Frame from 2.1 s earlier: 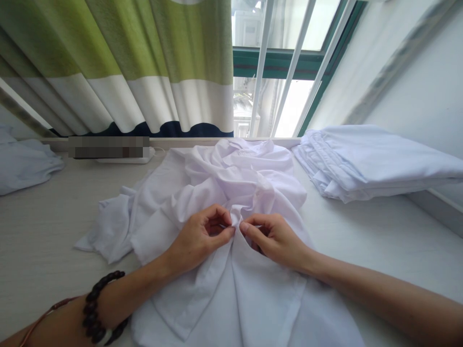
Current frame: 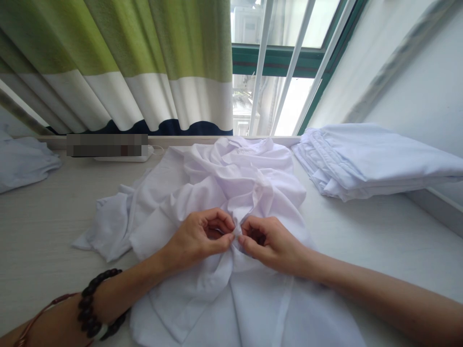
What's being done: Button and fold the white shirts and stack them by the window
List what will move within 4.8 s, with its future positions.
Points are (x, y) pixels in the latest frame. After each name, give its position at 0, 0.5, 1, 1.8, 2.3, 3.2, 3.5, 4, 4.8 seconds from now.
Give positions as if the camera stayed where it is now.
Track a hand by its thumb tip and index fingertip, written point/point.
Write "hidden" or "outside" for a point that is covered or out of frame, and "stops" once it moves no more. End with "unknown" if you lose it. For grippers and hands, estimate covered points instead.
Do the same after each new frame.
left hand: (235, 238)/(232, 232) (233, 240)/(230, 249) (233, 239)/(233, 243) (232, 247)/(226, 249) (234, 252)/(230, 259) (237, 249)/(230, 254) (236, 248)/(230, 254) (240, 250)/(234, 258) (233, 258)/(230, 261)
right hand: (240, 241)/(250, 246) (243, 246)/(253, 250) (240, 244)/(250, 255) (239, 247)/(254, 257) (246, 255)/(254, 261) (242, 255)/(255, 258) (244, 257)/(255, 260) (251, 257)/(259, 263) (243, 259)/(254, 268)

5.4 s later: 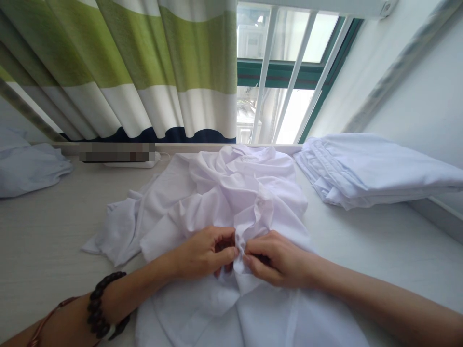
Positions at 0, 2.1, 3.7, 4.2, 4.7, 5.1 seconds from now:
white button-up shirt: (235, 250) (237, 256) (238, 244) (243, 242) (242, 240) (239, 242)
left hand: (244, 256)/(240, 260) (234, 178)/(226, 188) (236, 168)/(225, 181) (244, 176)/(235, 179) (230, 166)/(229, 169) (242, 168)/(230, 168)
right hand: (249, 263)/(257, 275) (286, 194)/(274, 192) (257, 188)/(250, 184) (246, 167)/(277, 168) (273, 167)/(274, 150) (266, 169)/(265, 161)

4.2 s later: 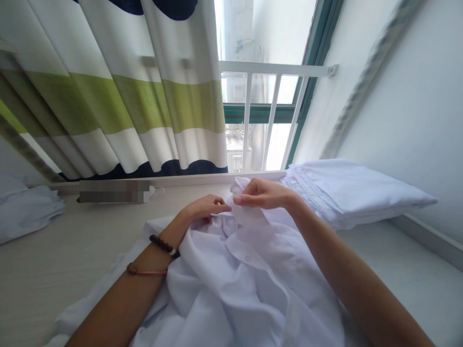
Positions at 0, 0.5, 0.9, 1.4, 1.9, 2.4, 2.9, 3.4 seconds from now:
white button-up shirt: (235, 280) (234, 277) (234, 278) (234, 277) (236, 277) (234, 273) (237, 262) (234, 271)
left hand: (235, 208)/(228, 209) (220, 201)/(220, 204) (232, 200)/(222, 200) (219, 195)/(222, 190) (196, 198)/(207, 188) (196, 190)/(199, 173) (200, 175)/(199, 151) (223, 194)/(228, 181)
right hand: (232, 204)/(260, 201) (261, 197)/(262, 180) (256, 197)/(255, 190) (258, 169)/(255, 172) (252, 162)/(250, 173) (255, 170)/(254, 173) (270, 167)/(266, 150) (267, 164)/(265, 154)

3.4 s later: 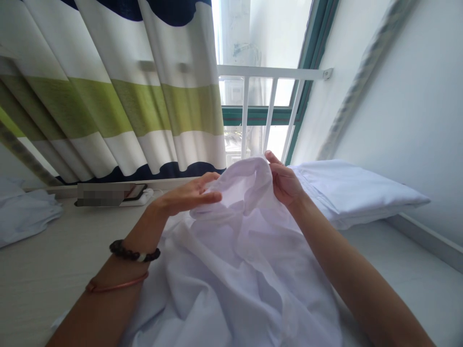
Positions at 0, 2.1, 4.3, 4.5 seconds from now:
white button-up shirt: (233, 273) (222, 268) (210, 285) (209, 286)
left hand: (221, 197)/(226, 183) (200, 215)/(194, 203) (201, 220)/(200, 213) (201, 211)/(203, 208)

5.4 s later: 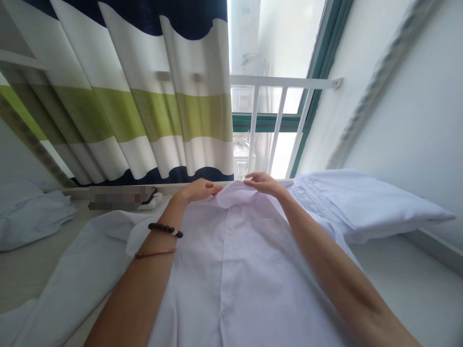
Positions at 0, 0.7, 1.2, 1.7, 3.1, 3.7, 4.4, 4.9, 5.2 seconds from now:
white button-up shirt: (225, 273) (229, 287) (225, 295) (224, 294) (226, 288) (223, 248) (225, 246) (222, 242) (223, 249)
left hand: (225, 185)/(216, 198) (235, 225)/(230, 221) (233, 221)/(230, 213) (221, 192)/(226, 176) (212, 198)/(205, 186) (210, 154)/(204, 148) (215, 178)/(210, 178) (218, 187)/(216, 176) (226, 212)/(219, 201)
right hand: (244, 183)/(245, 182) (256, 211)/(256, 205) (266, 212)/(273, 209) (262, 170)/(249, 170) (256, 172)/(266, 179) (243, 147)/(249, 156) (244, 175)/(245, 174) (234, 186)/(239, 173) (235, 204)/(240, 192)

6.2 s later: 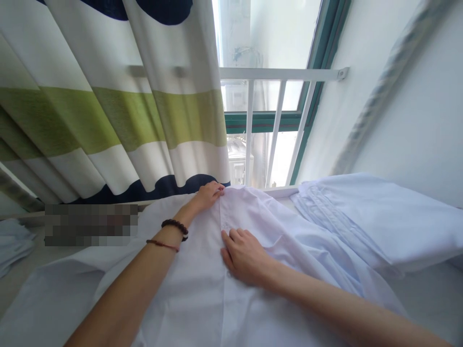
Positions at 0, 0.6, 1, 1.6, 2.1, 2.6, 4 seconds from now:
white button-up shirt: (223, 278) (224, 281) (227, 306) (232, 320) (231, 330) (231, 325) (235, 324)
left hand: (222, 190)/(225, 189) (223, 197)/(228, 188) (229, 240)/(234, 225) (234, 245)/(226, 224) (234, 251)/(228, 226) (231, 256)/(228, 234) (222, 254)/(214, 231)
right hand: (222, 248)/(222, 235) (217, 269)/(219, 235) (237, 291)/(235, 252) (242, 319)/(258, 313) outside (256, 273)/(253, 260) (249, 246)/(255, 222)

